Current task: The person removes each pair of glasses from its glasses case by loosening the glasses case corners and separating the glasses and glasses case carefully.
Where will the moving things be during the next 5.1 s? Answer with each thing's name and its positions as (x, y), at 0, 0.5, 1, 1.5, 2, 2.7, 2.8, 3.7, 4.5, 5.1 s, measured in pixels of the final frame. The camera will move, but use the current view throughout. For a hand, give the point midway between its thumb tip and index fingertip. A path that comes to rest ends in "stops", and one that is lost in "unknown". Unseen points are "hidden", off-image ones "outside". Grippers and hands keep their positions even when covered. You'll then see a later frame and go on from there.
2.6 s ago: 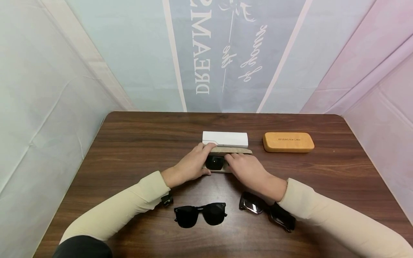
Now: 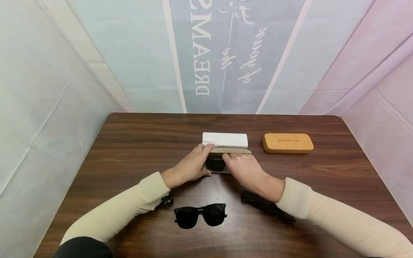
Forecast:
tortoiseshell sunglasses with dark lenses: (223, 163) (226, 165) (231, 169) (241, 171) (254, 180) (270, 183) (275, 185) (311, 198) (322, 211) (325, 215)
right hand: (233, 162) (235, 163) (238, 167) (247, 168) (261, 176) (278, 180) (282, 181) (318, 196) (331, 210) (336, 213)

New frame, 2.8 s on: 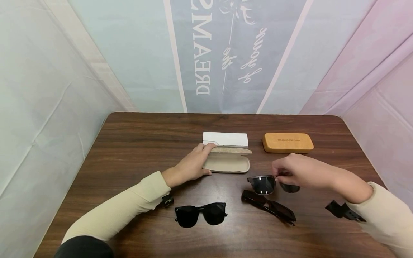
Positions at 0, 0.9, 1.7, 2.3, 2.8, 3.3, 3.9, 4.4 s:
tortoiseshell sunglasses with dark lenses: (276, 184) (310, 196) (321, 209) (323, 212) (324, 214) (323, 214) (320, 216) (320, 216)
right hand: (282, 181) (318, 196) (330, 209) (335, 213) (337, 214) (331, 211) (320, 199) (302, 185)

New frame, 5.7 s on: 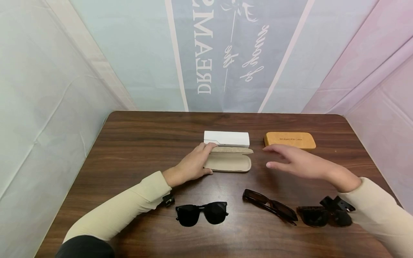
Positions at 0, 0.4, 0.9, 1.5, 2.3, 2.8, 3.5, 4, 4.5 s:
right hand: (269, 158) (262, 153) (253, 150) (247, 149) (245, 152) (245, 154) stops

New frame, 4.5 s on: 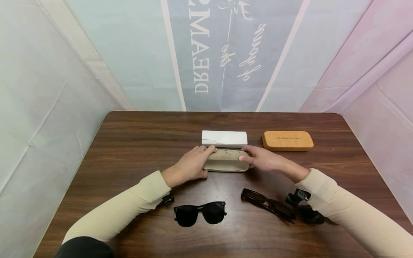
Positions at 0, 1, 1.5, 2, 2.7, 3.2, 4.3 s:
right hand: (243, 155) (245, 164) stops

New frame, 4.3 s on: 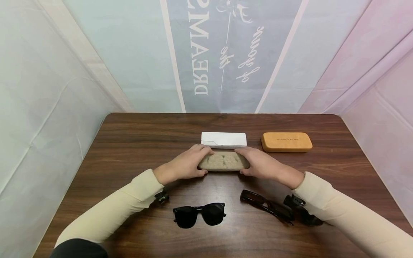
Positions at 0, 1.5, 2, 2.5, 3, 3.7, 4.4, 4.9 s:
beige glasses case: (223, 161) (210, 159) (205, 160) (201, 160) (196, 159) (189, 156) (182, 153) (177, 151)
left hand: (214, 164) (201, 162) (197, 163) (193, 162) (187, 161) (179, 158) (172, 155) (168, 153)
right hand: (241, 161) (227, 159) (222, 162) (217, 161) (213, 163) (205, 158) (198, 154) (194, 152)

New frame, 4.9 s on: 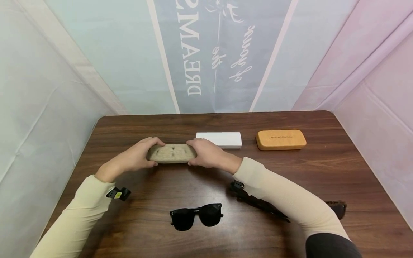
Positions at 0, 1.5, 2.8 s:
beige glasses case: (172, 153) (159, 145) (159, 143)
left hand: (162, 155) (151, 146) (152, 145)
right hand: (189, 153) (176, 143) (176, 143)

